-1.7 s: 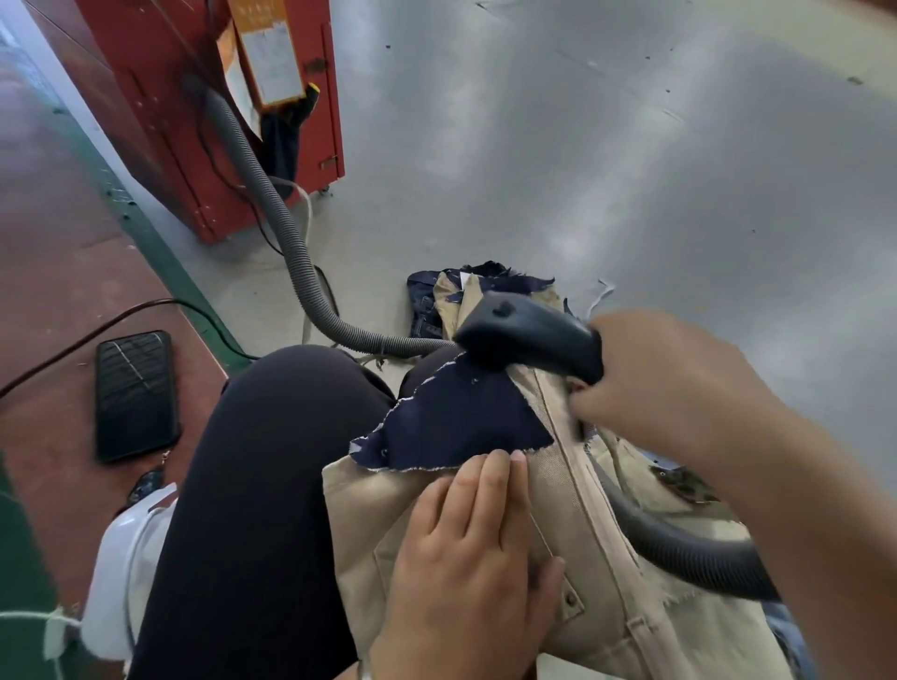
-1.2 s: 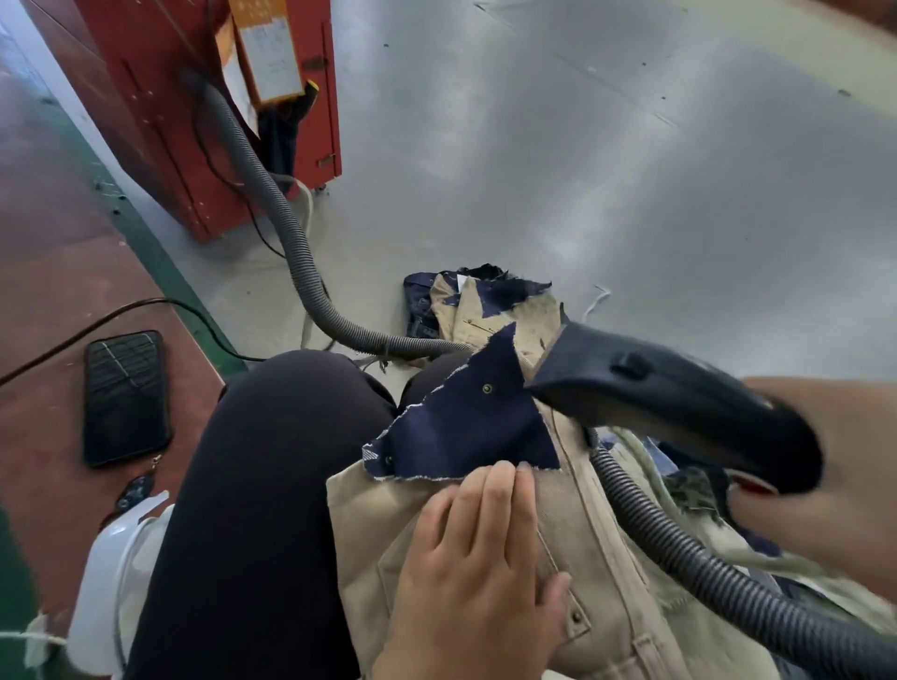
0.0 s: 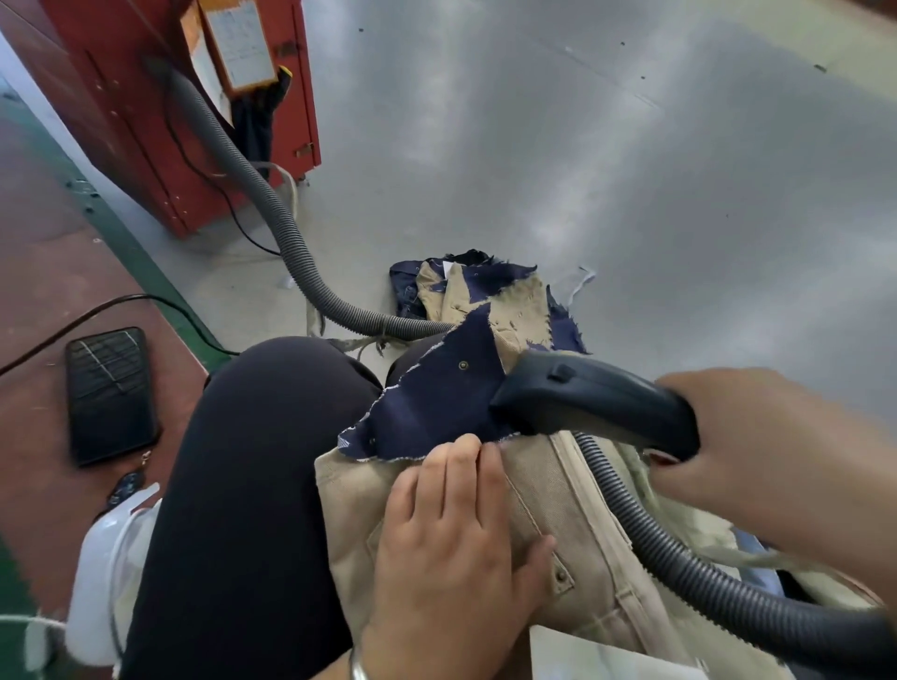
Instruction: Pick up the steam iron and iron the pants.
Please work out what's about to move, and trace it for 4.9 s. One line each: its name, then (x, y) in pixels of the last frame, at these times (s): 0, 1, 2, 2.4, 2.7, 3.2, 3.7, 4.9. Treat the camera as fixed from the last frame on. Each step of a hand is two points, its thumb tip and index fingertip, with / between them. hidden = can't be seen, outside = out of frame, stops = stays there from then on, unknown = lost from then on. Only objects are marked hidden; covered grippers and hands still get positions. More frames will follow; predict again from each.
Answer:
black handheld steam iron with hose: (596, 401) (653, 279) (653, 313) (704, 351) (660, 399) (530, 250) (573, 349) (554, 271)
beige pants with navy frayed panels: (505, 526) (463, 553) hidden hidden (404, 524) (392, 522) stops
left hand: (535, 532)/(474, 459) (275, 516)/(282, 474) unknown
right hand: (640, 461)/(652, 445) (677, 364)/(693, 355) (686, 404)/(707, 393) (774, 457)/(721, 389) (720, 499)/(666, 431) (573, 304)/(578, 284) (636, 399)/(635, 381) (591, 329)/(595, 314)

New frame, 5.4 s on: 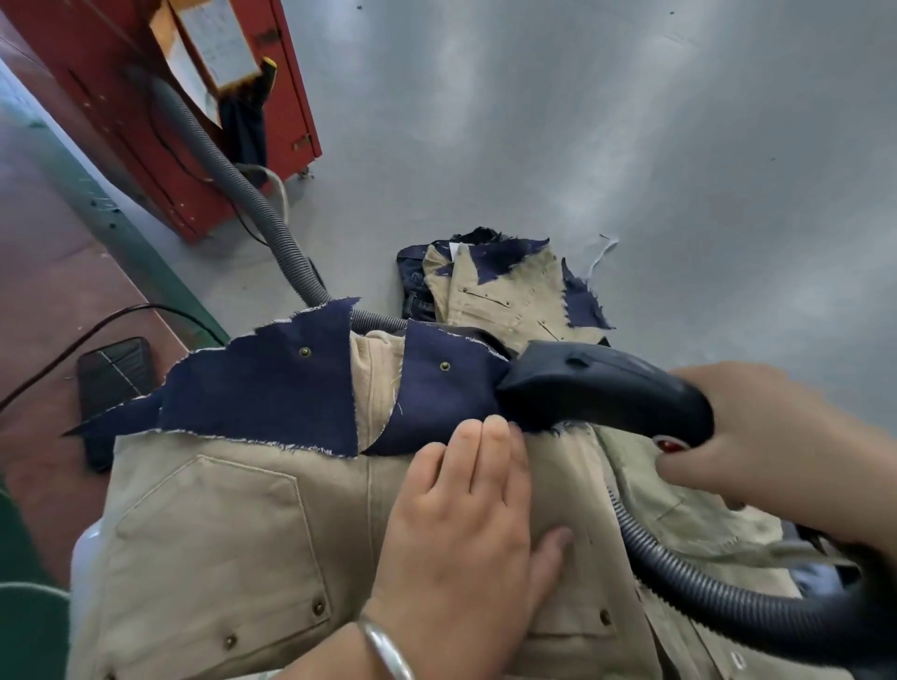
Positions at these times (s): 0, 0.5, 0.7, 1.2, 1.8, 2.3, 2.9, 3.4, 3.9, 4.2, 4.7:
black handheld steam iron with hose: (605, 390) (689, 297) (634, 391) (631, 239) (594, 361) (670, 384) (640, 272) (523, 270) (457, 405) (443, 245) (467, 356)
left hand: (548, 525)/(484, 436) (547, 526)/(485, 443) (548, 529)/(486, 448) (546, 525)/(487, 446) (545, 513)/(501, 445) (543, 522)/(496, 450) (541, 541)/(495, 459) (535, 570)/(496, 508) (553, 549)/(503, 436) (570, 555)/(533, 439) (547, 621)/(492, 504)
right hand: (662, 468)/(666, 446) (753, 400)/(714, 354) (701, 493)/(651, 438) (672, 328)/(679, 315) (641, 428)/(638, 414) (715, 487)/(683, 421) (694, 379)/(668, 328) (579, 336)/(583, 316) (518, 429)/(518, 405) (497, 298)/(506, 276) (523, 401)/(540, 376)

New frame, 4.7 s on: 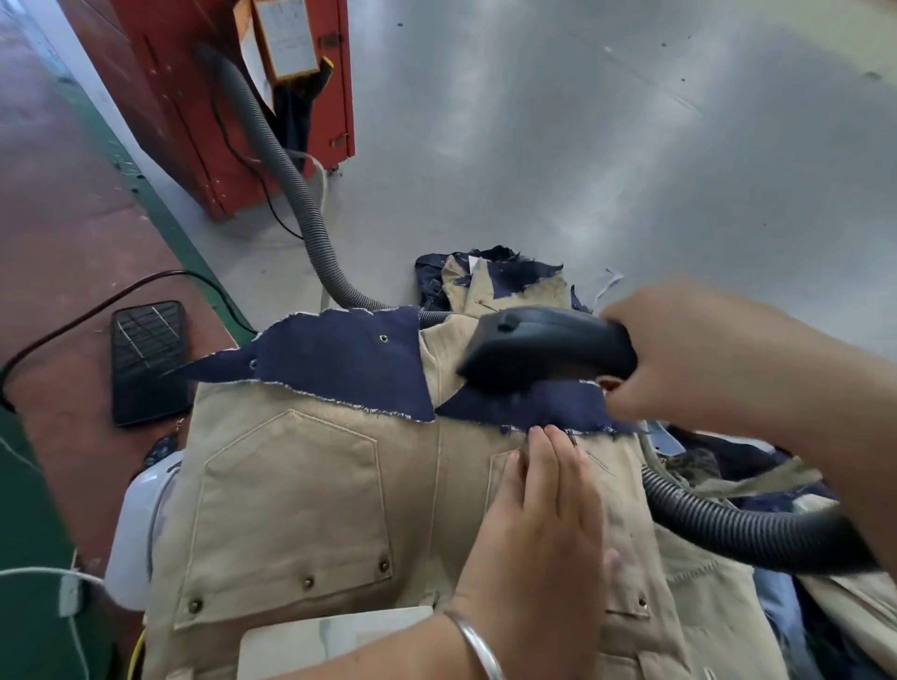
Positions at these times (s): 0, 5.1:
beige pants with navy frayed panels: (418, 505) (440, 527)
left hand: (584, 597)/(535, 489) (514, 358)/(424, 315)

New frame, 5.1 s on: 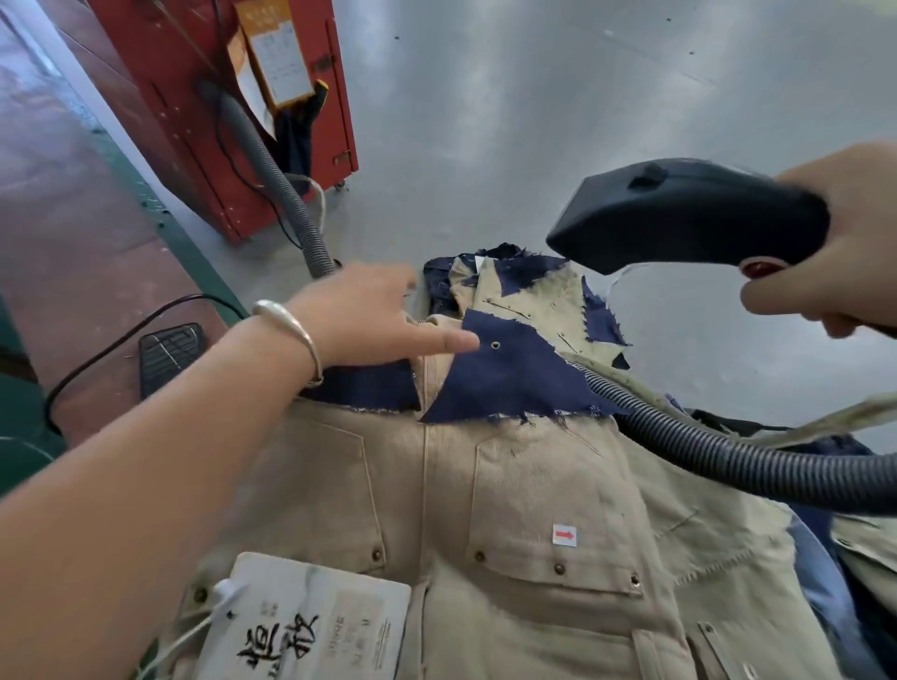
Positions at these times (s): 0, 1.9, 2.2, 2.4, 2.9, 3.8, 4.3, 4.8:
black handheld steam iron with hose: hidden (621, 277) (615, 285) (638, 272) (650, 336) (580, 354) (611, 316) (508, 289)
beige pants with navy frayed panels: (428, 519) (552, 448) (542, 451) (559, 447) (555, 450) (561, 454) (562, 444) (552, 441)
left hand: (485, 350)/(407, 316) (602, 611)/(612, 574) (552, 518)/(561, 515) (572, 527)/(578, 537) (537, 493)/(542, 473) (539, 514)/(534, 466) (554, 490)/(552, 491) (546, 485)/(552, 493)

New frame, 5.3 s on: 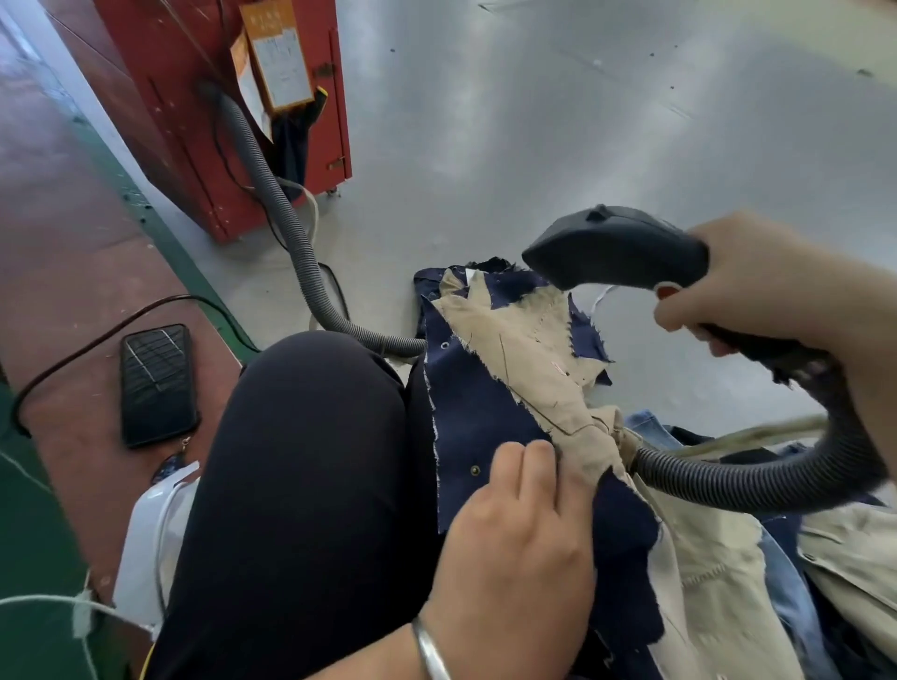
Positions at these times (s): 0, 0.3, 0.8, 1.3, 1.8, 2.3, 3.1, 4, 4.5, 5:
black handheld steam iron with hose: (619, 250) (610, 370) (486, 314) (623, 282) (609, 393) (541, 275) (662, 383) (663, 387) (584, 298) (616, 409)
beige pants with navy frayed panels: (554, 449) (563, 468) (560, 455) (545, 427) (551, 451) (547, 435) (560, 462) (562, 450) (555, 446) (548, 451)
left hand: (565, 560)/(557, 489) (542, 512)/(546, 505) (547, 510)/(552, 513) (528, 462)/(527, 458) (526, 489)/(528, 468) (532, 480)/(534, 481) (533, 490)/(532, 470) (529, 501)/(535, 468) (529, 494)/(541, 472) (527, 489)/(537, 482)
right hand: (667, 318)/(670, 299) (662, 454)/(618, 396) (538, 343)/(533, 325) (675, 368)/(662, 338) (674, 472)/(614, 410) (596, 328)/(595, 312) (726, 469)/(664, 405) (708, 490)/(661, 413) (604, 371)/(622, 356) (661, 492)/(613, 417)

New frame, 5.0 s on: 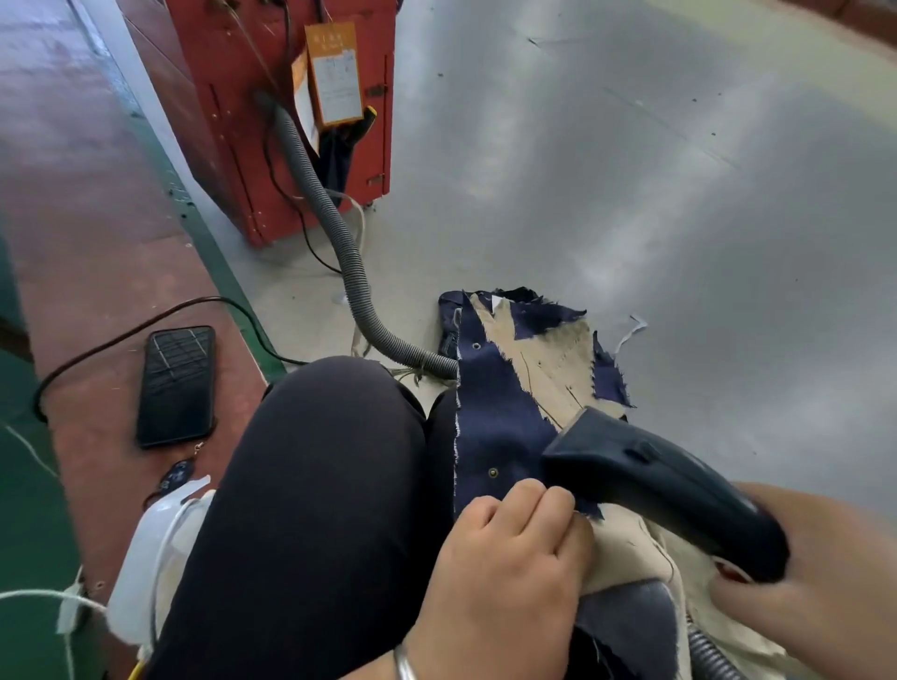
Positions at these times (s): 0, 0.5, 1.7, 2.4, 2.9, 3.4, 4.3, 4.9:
black handheld steam iron with hose: (662, 485) (577, 341) (572, 298) (557, 350) (630, 382) (547, 281) (585, 306) (587, 389)
beige pants with navy frayed panels: (582, 519) (561, 485) (574, 492) (584, 491) (585, 489) (572, 489) (573, 488) (573, 500)
left hand: (557, 560)/(566, 550) (556, 518)/(559, 538) (541, 530)/(592, 591) (614, 588)/(608, 606) (595, 595)/(599, 604) (593, 565)/(595, 595) (602, 607)/(596, 601) (596, 625)/(585, 609)
right hand: (710, 589)/(657, 493) (611, 411)/(620, 394) (615, 357)/(616, 341) (605, 411)/(607, 395) (717, 462)/(645, 406) (591, 336)/(592, 318) (630, 373)/(629, 358) (642, 458)/(645, 439)

